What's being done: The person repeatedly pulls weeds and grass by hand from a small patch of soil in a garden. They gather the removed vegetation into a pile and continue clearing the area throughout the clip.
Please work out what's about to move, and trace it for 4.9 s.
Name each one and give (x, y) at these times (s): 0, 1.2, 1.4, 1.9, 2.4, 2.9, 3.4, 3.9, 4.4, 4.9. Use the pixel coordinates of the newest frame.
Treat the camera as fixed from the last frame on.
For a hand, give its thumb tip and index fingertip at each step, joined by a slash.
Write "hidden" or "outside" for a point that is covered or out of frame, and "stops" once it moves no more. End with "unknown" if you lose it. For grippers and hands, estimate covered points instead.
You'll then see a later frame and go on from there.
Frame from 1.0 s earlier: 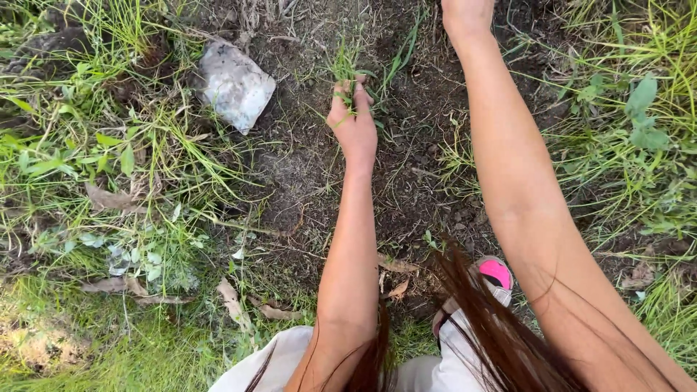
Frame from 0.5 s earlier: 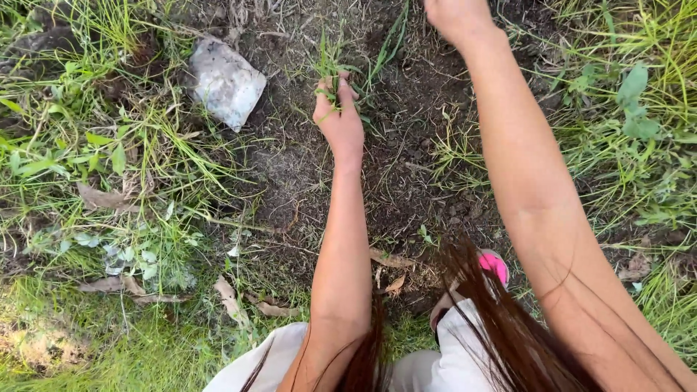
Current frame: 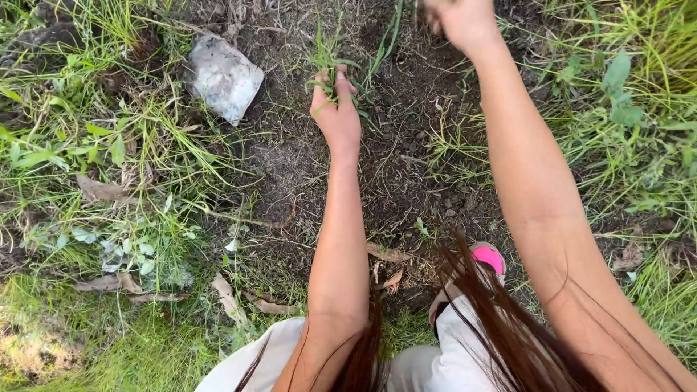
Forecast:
bunch of green grass and weeds: (329, 65) (333, 67) (333, 70) (338, 73) (416, 73) (489, 74) (337, 75) hidden hidden hidden
small weed with soil-covered roots: (420, 13) (405, 126) (396, 119) (377, 106) hidden hidden hidden hidden hidden hidden
clump of long-stemmed weeds: hidden hidden hidden hidden hidden hidden hidden hidden (556, 145) (577, 147)
left hand: (340, 77)/(343, 74) (340, 75)/(346, 74) (338, 79)/(346, 78) (345, 86)/(346, 89) (416, 95)/(410, 86) (492, 112)/(494, 96) (343, 96)/(334, 91) (376, 64)/(371, 39) (501, 161)/(503, 162) (524, 190)/(516, 204)
right hand: (426, 15)/(422, 8) (406, 136)/(397, 123) (403, 114)/(399, 117) (408, 103)/(397, 107) (471, 97)/(481, 103) (492, 155)/(521, 97) (441, 122)/(451, 72) (554, 66)/(538, 81) (626, 197)/(613, 193) (637, 127)/(617, 124)

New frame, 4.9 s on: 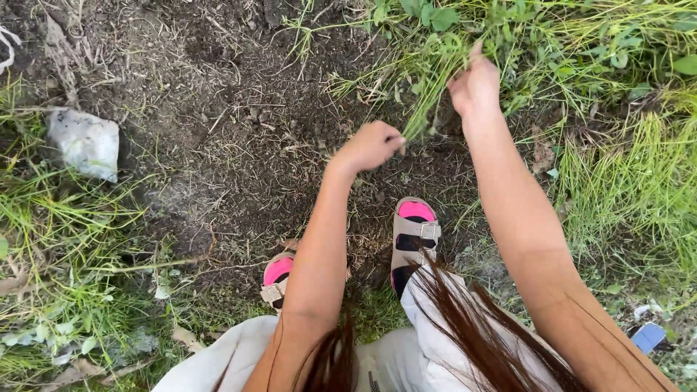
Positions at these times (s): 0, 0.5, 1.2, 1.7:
clump of long-stemmed weeds: (432, 85) (447, 105) (415, 107) (424, 88)
left hand: (402, 142)/(404, 158) (422, 154)/(423, 168) (320, 104)/(330, 106) (389, 134)/(392, 131)
right hand: (473, 45)/(465, 49) (471, 57)/(466, 46) (396, 127)/(389, 119) (428, 130)/(420, 109)

